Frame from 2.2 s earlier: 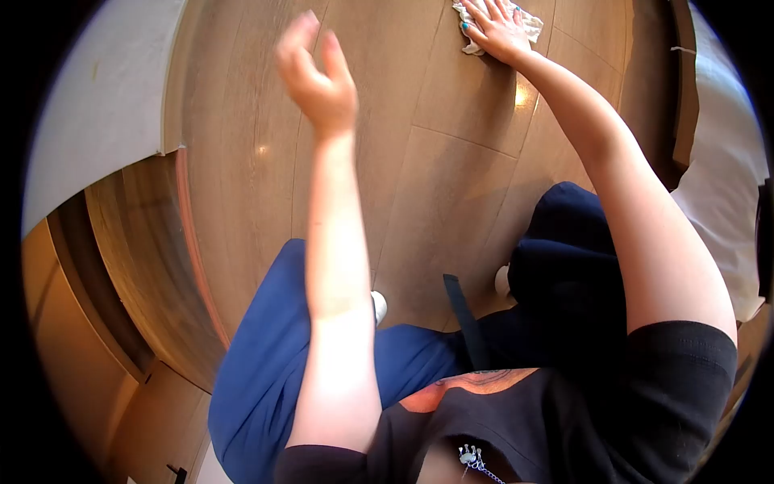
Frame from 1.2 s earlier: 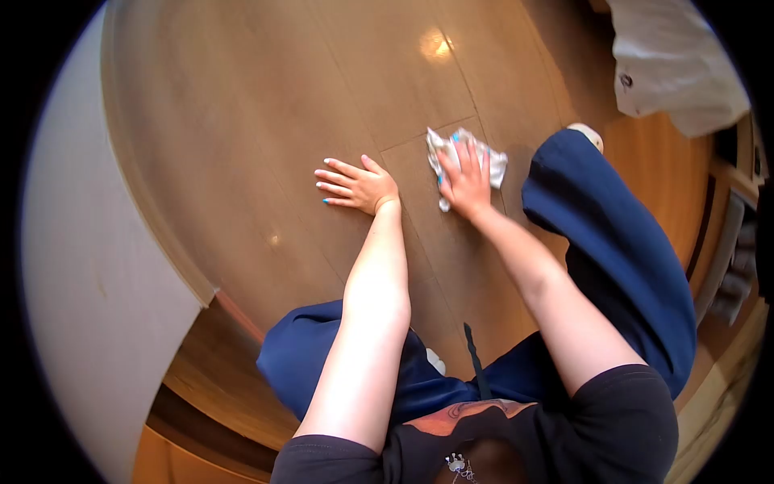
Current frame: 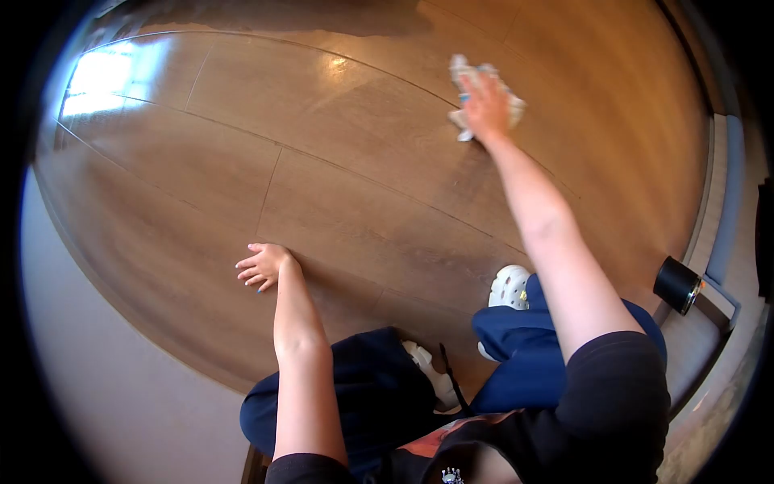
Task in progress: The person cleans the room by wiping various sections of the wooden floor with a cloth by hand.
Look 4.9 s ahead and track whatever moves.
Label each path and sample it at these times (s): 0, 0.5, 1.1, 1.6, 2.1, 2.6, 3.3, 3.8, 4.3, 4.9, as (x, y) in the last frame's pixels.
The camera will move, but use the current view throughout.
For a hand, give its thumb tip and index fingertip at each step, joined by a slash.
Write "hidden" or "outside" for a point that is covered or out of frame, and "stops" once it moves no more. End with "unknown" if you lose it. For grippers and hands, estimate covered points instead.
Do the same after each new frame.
white cleaning cloth: (485, 98) (524, 151) (287, 217) (534, 137) (512, 183) (283, 205) (512, 101) (523, 99) (475, 82) (377, 110)
left hand: (249, 248)/(237, 267) (250, 246)/(237, 267) (250, 247)/(239, 267) (250, 247)/(240, 267) (251, 246)/(239, 267) (250, 247)/(238, 267) (253, 251)/(236, 261) (485, 127)/(485, 116) (489, 83)/(480, 57) (392, 105)/(362, 95)
right hand: (467, 99)/(463, 76) (506, 141)/(521, 122) (282, 238)/(265, 234) (519, 132)/(525, 111) (497, 170)/(515, 153) (281, 226)/(261, 222) (491, 111)/(485, 85) (527, 75)/(529, 63) (529, 86)/(536, 65) (513, 57)/(537, 59)

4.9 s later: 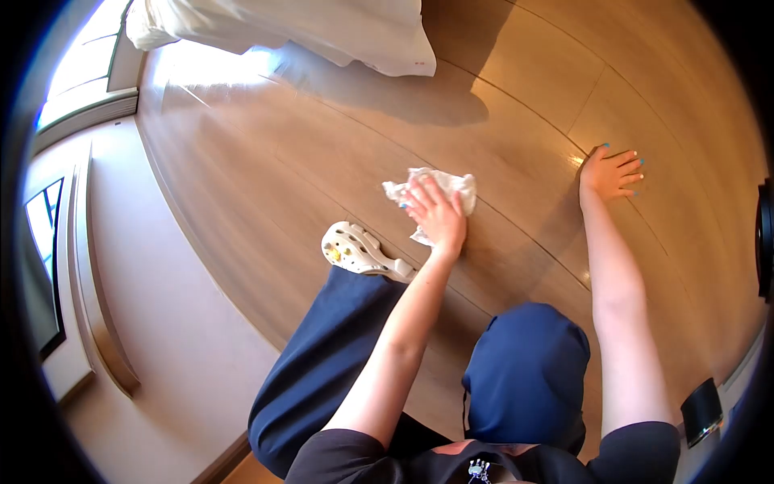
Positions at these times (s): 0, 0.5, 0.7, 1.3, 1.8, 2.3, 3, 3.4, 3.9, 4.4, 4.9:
white cleaning cloth: (433, 203) (370, 81) (351, 49) (539, 210) (536, 140) (404, 28) (389, 21) (541, 32) (548, 135) (560, 1) (350, 46)
left hand: (454, 193)/(425, 178) (338, 69)/(325, 68) (349, 59)/(333, 56) (555, 241)/(565, 211) (557, 162)/(557, 125) (425, 25)/(406, 9) (403, 9)/(375, 9) (561, 52)/(558, 25) (558, 176)/(576, 151) (580, 18)/outside (365, 35)/(338, 36)

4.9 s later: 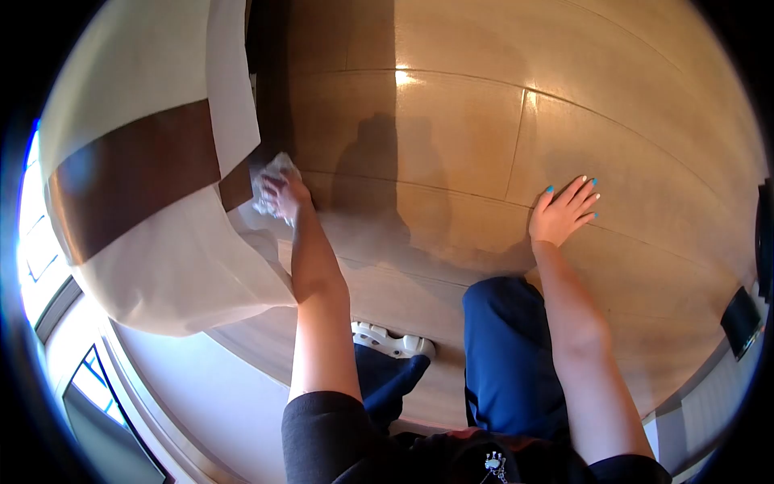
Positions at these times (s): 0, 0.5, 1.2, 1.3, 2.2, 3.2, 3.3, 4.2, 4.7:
white cleaning cloth: (277, 189) (381, 100) (505, 198) (517, 225) (575, 213) (612, 151) (622, 188) (612, 246) (654, 116)
left hand: (283, 170)/(262, 179) (416, 87)/(383, 69) (533, 217)/(542, 192) (539, 243)/(546, 219) (592, 230)/(599, 199) (623, 174)/(635, 147) (630, 216)/(645, 192) (620, 266)/(633, 247) (668, 140)/(674, 113)
right hand: (551, 190)/(583, 177) (550, 189)/(583, 177) (553, 195)/(578, 173) (574, 217)/(593, 196) (652, 237)/(670, 233) (652, 238)/(669, 234) unknown

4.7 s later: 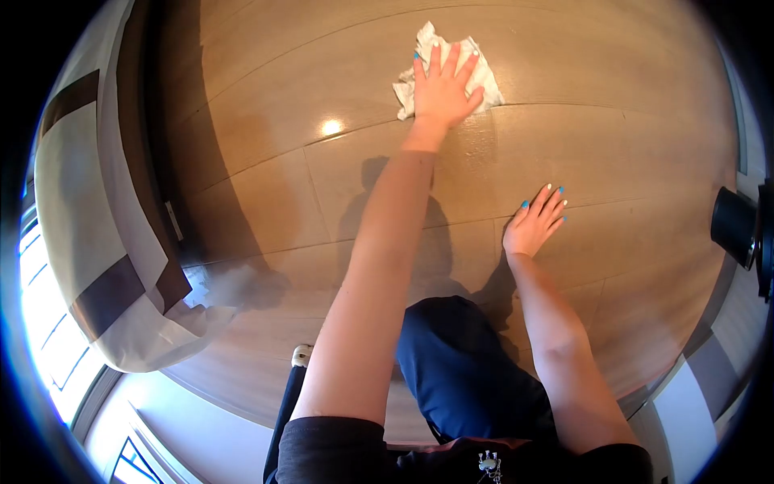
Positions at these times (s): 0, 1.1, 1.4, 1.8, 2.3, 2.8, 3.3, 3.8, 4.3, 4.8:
white cleaning cloth: (446, 75) (234, 243) (330, 90) (447, 173) (469, 315) (484, 317) (519, 335) (570, 335) (526, 302) (602, 332)
left hand: (480, 87)/(473, 54) (232, 220)/(219, 235) (368, 78)/(339, 56) (478, 196)/(481, 163) (490, 336)/(495, 315) (489, 337)/(498, 327) (457, 312)/(447, 287) unknown
right hand: (526, 206)/(548, 186) (527, 204)/(547, 187) (525, 204)/(548, 185) (525, 201)/(549, 185) (534, 207)/(562, 190) (498, 345)/(499, 337) (502, 341)/(514, 323) (564, 325)/(587, 328) (507, 306)/(519, 288) (612, 323)/(618, 332)

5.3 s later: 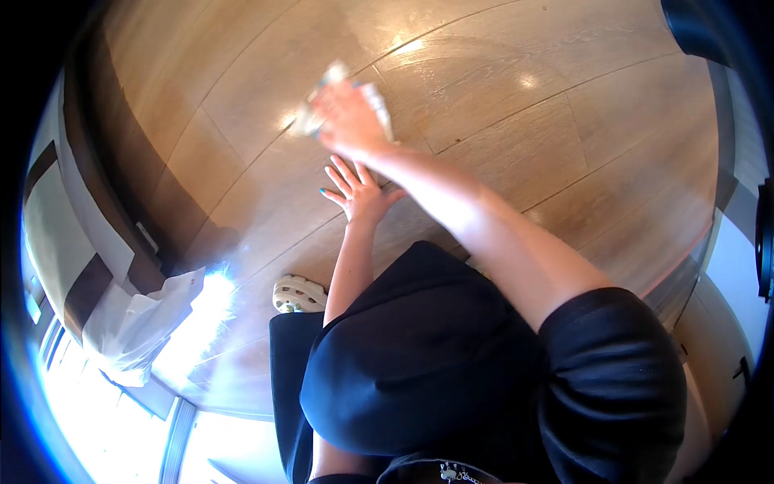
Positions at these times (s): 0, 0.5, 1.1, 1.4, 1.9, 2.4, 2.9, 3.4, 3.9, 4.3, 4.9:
white cleaning cloth: (343, 109) (527, 99) (563, 147) (327, 106) (573, 98) (616, 214) (613, 215) (596, 246) (516, 242) (525, 320) (506, 356)
left hand: (402, 193)/(349, 156) (407, 194)/(344, 154) (407, 193)/(343, 155) (405, 193)/(344, 157) (404, 194)/(344, 155) (365, 165)/(348, 126) (520, 154)/(559, 141) (504, 144)/(555, 141) (494, 132)/(555, 133) (502, 140)/(558, 136) (505, 246)/(556, 216)
right hand: (323, 129)/(315, 98) (510, 115)/(511, 86) (548, 140)/(567, 131) (316, 130)/(303, 105) (558, 94)/(573, 77) (613, 202)/(627, 206) (612, 201)/(625, 206) (596, 245)/(607, 233) (495, 240)/(512, 228) (517, 312)/(537, 311) (510, 345)/(515, 354)

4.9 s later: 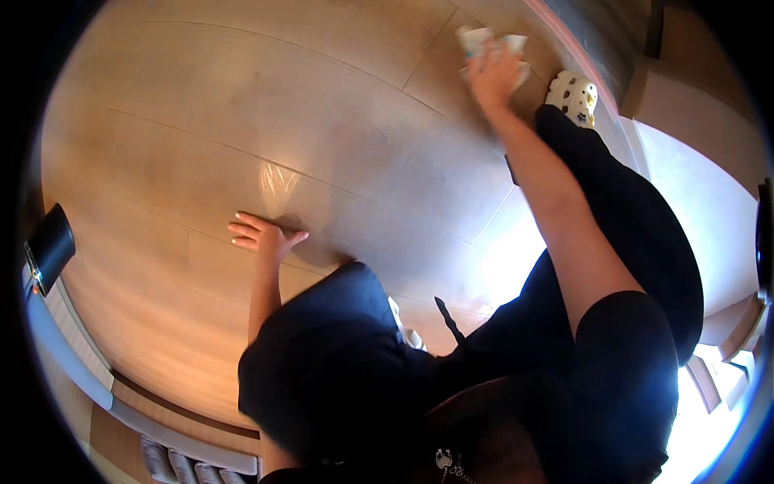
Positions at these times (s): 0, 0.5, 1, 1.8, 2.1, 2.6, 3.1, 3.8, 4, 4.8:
white cleaning cloth: (493, 56) (359, 232) (382, 200) (573, 253) (576, 205) (400, 208) (530, 295) (365, 257) (410, 260) (538, 224)
left hand: (305, 233)/(237, 216) (297, 233)/(229, 216) (294, 234)/(229, 217) (280, 231)/(222, 218) (300, 239)/(233, 218) (298, 231)/(234, 218) (280, 228)/(223, 213) (289, 231)/(230, 214) (300, 235)/(238, 218) (301, 237)/(233, 218)
right hand: (468, 58)/(484, 37) (356, 269)/(333, 258) (376, 227)/(357, 204) (574, 249)/(577, 258) (573, 191)/(583, 197) (389, 234)/(379, 217) (536, 291)/(540, 295) (354, 281)/(351, 262) (394, 274)/(398, 258) (536, 207)/(549, 213)

